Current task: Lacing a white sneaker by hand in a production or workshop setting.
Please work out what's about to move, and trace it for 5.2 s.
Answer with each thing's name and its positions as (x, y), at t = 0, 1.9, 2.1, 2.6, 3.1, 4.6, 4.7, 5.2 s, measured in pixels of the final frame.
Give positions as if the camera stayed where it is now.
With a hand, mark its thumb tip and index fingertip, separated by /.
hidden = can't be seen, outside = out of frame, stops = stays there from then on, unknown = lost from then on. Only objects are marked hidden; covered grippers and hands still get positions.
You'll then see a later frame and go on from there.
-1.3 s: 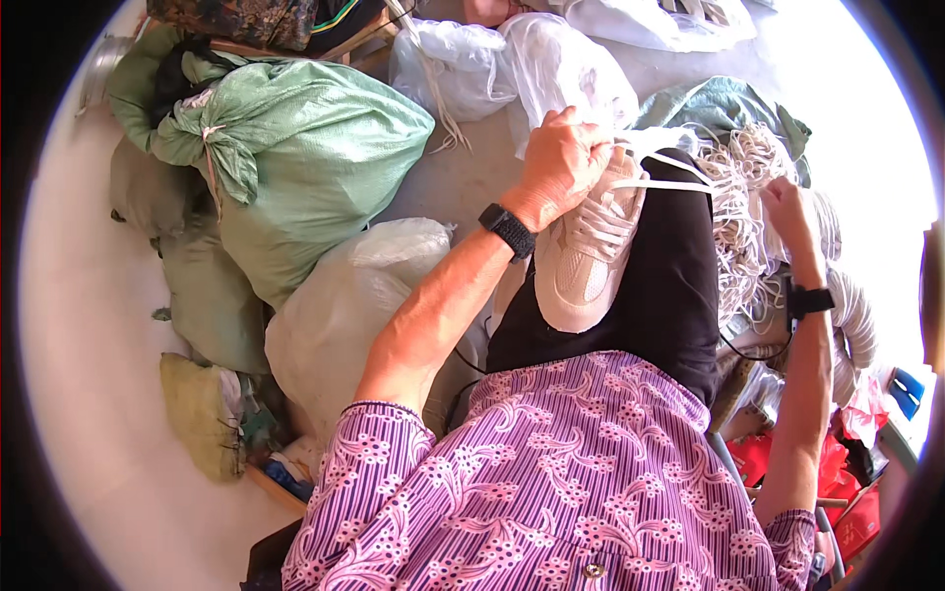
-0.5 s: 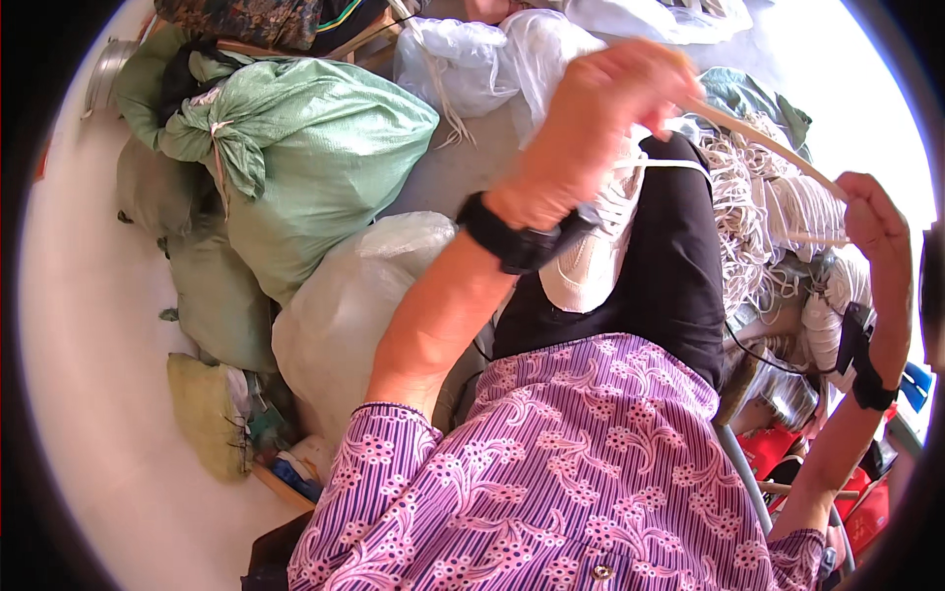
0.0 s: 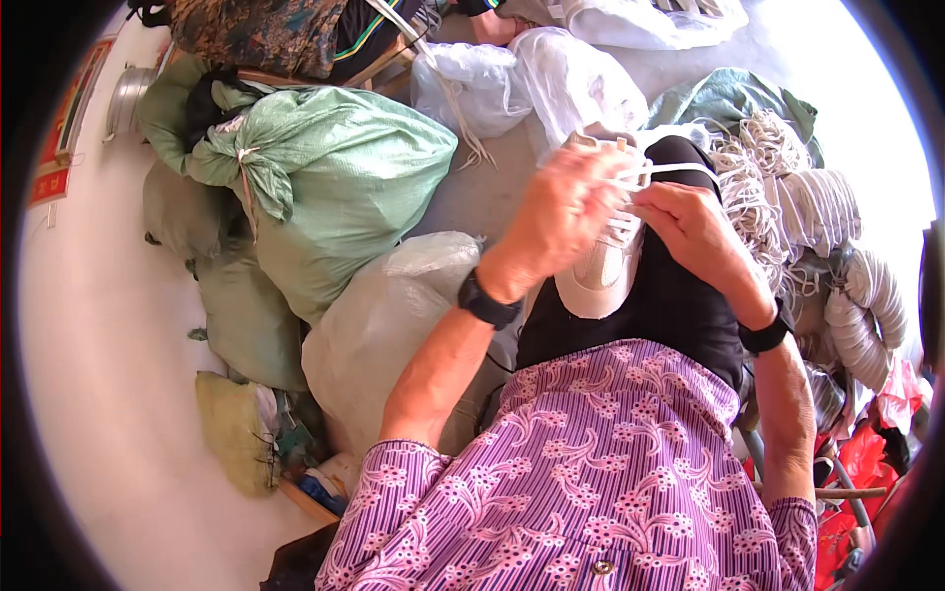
white flat shoelace: (650, 171) (612, 200) (611, 203) (615, 202) (613, 204) (632, 195) (636, 196) (607, 198)
left hand: (609, 181)/(613, 155) (603, 185)/(601, 188) (601, 182)/(595, 185) (603, 199)/(600, 190) (604, 193)/(600, 188) (609, 152)/(604, 156) (604, 153)/(601, 160) (454, 110)/(468, 106)
right hand: (647, 211)/(651, 210) (631, 187)/(630, 176) (632, 186)/(635, 178) (638, 197)/(644, 192) (634, 190)/(642, 189) (675, 205)/(676, 203) (696, 205)/(696, 203) (861, 312)/(859, 315)

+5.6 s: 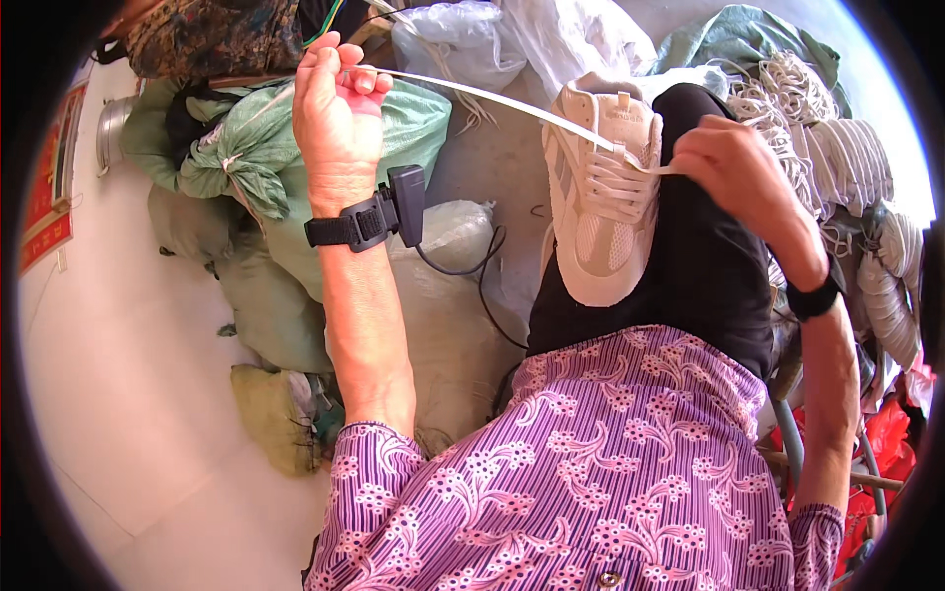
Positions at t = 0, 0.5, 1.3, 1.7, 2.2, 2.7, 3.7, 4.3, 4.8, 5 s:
white flat shoelace: (616, 149) (612, 155) (613, 156) (623, 162) (632, 161) (609, 149) (596, 147) stops
left hand: (326, 49)/(335, 35) (382, 113)/(383, 109) (580, 149)/(578, 139) (596, 159)/(590, 153) (605, 147)/(584, 141) (313, 145)/(340, 180) (254, 225)/(256, 240) (483, 170)/(478, 169) (562, 138)/(558, 140) (566, 144)/(563, 149)
right hand: (686, 160)/(688, 157) (707, 179)/(720, 181) (675, 160)/(654, 134) (672, 156)/(678, 154) (729, 179)/(732, 193) (921, 311)/(925, 306) (664, 163)/(663, 159) (659, 151)/(669, 155) (661, 152)/(665, 154) (658, 159)/(663, 160)

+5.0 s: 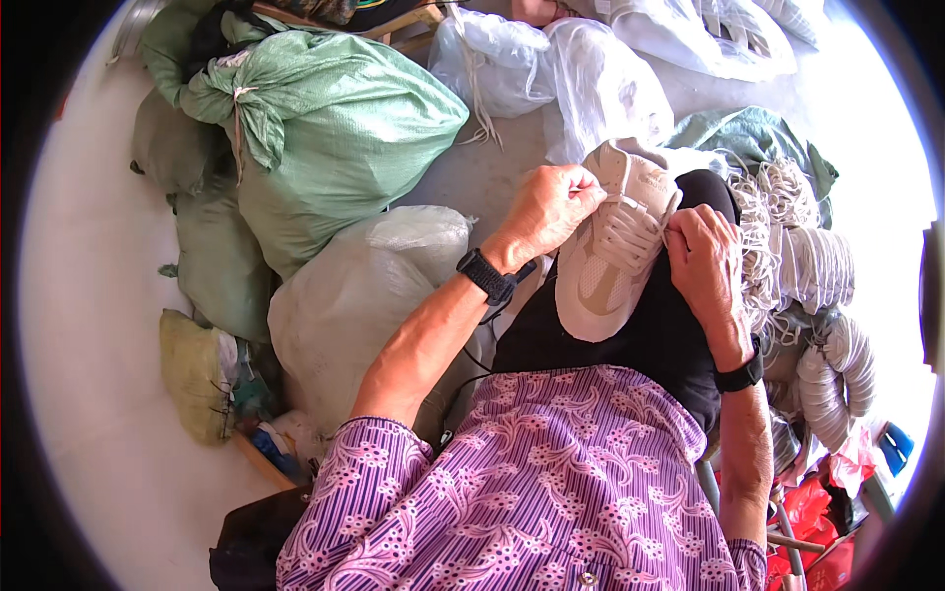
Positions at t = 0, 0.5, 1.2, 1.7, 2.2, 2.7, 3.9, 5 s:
white sneaker: (614, 244) (614, 240) (622, 244) (619, 253) (611, 263) (613, 253) (608, 242) (609, 258)
white flat shoelace: (628, 204) (635, 201) (641, 214) (645, 213) (632, 225) (637, 207) (652, 203) (644, 236)
left hand: (601, 191)/(593, 194) (609, 180)/(594, 185) (613, 197)/(603, 200) (630, 191)/(619, 193) (618, 196)/(618, 202) (596, 205)/(591, 201) (583, 171)/(573, 166) (662, 214)/(664, 221)
right hand: (674, 229)/(678, 232) (670, 233)/(673, 235) (676, 239)/(679, 234) (684, 234)/(687, 230) (643, 199)/(629, 183) (687, 194)/(693, 192) (796, 240)/(800, 246) (675, 232)/(668, 217)

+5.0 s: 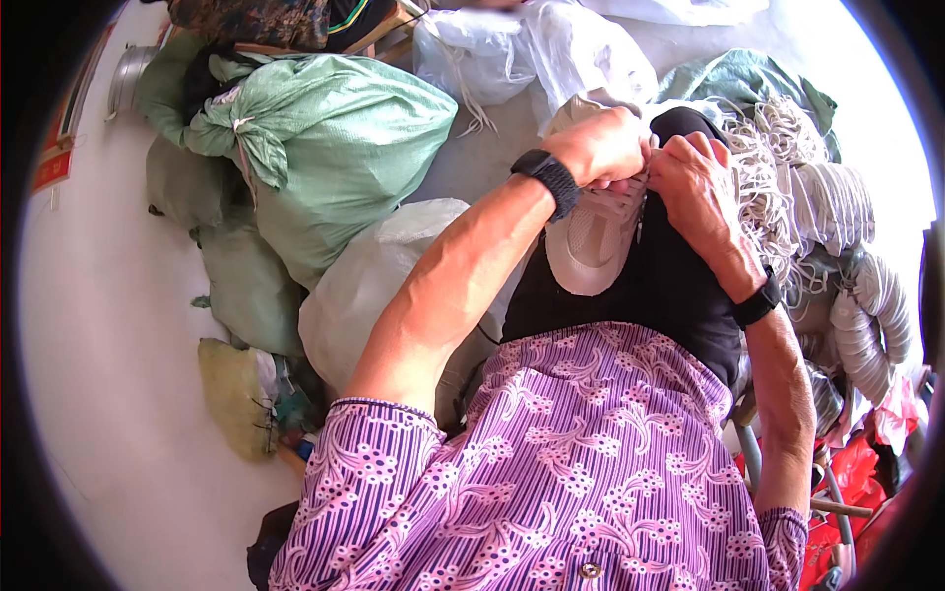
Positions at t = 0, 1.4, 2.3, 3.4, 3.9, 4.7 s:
white flat shoelace: (628, 186) (703, 173) (702, 174) (607, 158) stops
left hand: (642, 160)/(646, 168) (651, 149)/(650, 157) (675, 191)/(665, 175) (307, 139)/(324, 125) (371, 107)/(387, 98) (578, 132)/(577, 132)

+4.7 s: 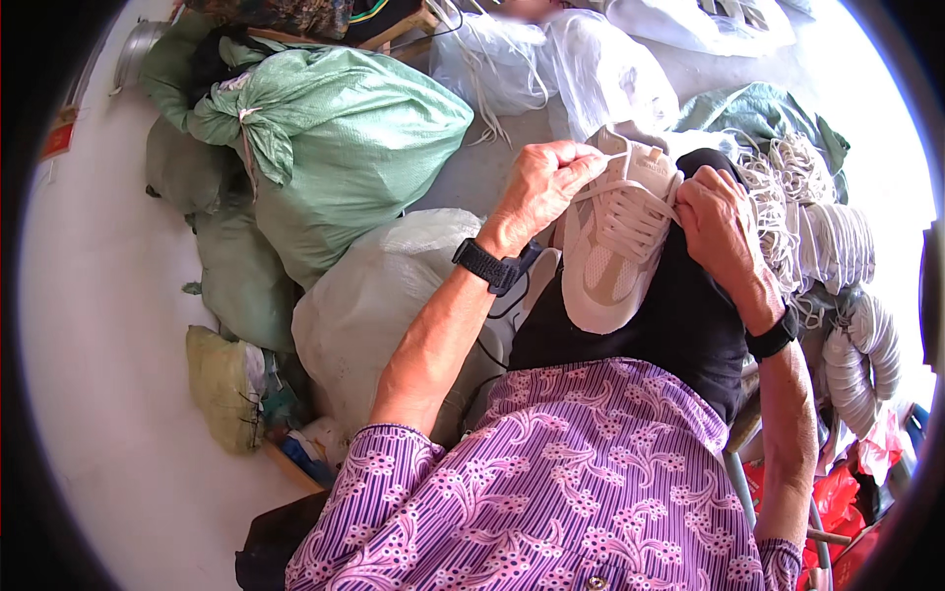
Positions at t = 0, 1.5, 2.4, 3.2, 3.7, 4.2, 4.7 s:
white flat shoelace: (628, 186) (626, 196) (660, 180) (633, 183) (636, 187) (669, 203) (669, 200)
left hand: (605, 163)/(601, 160) (613, 165)/(611, 175) (570, 124)/(579, 126) (571, 137)/(578, 139) (577, 124)/(571, 123) (668, 181)/(673, 183) (664, 195)/(664, 190)
right hand: (686, 206)/(686, 204) (635, 166)/(624, 158) (801, 189)/(800, 186) (675, 166)/(674, 159) (695, 178)/(695, 172) (694, 204)/(694, 204) (691, 204)/(690, 200)

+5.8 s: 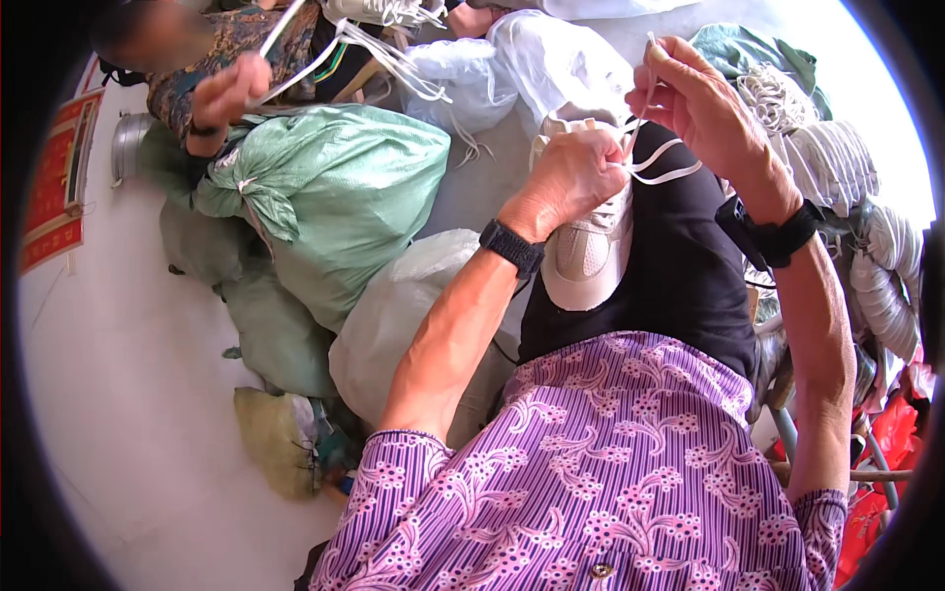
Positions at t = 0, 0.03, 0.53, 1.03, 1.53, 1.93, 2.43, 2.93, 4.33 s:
white sneaker: (588, 226) (586, 225) (582, 223) (582, 210) (579, 209) (580, 213) (586, 209) (586, 209) (576, 215)
white flat shoelace: (642, 165) (644, 165) (683, 136) (596, 160) (592, 161) (644, 151) (615, 153) (601, 152) (590, 158)
left hand: (622, 173)/(612, 163) (625, 171)/(613, 164) (662, 172)/(651, 168) (547, 150)/(544, 154) (532, 136)/(525, 133) (642, 144)/(628, 126) (571, 75)/(577, 84) (467, 109)/(487, 116) (472, 123)/(478, 127)
right hand: (659, 53)/(642, 61) (664, 54)/(649, 63) (798, 50)/(791, 57) (635, 126)/(632, 118) (624, 129)/(630, 126) (686, 131)/(692, 127) (770, 152)/(769, 156) (785, 140)/(770, 138) (646, 159)/(648, 157)

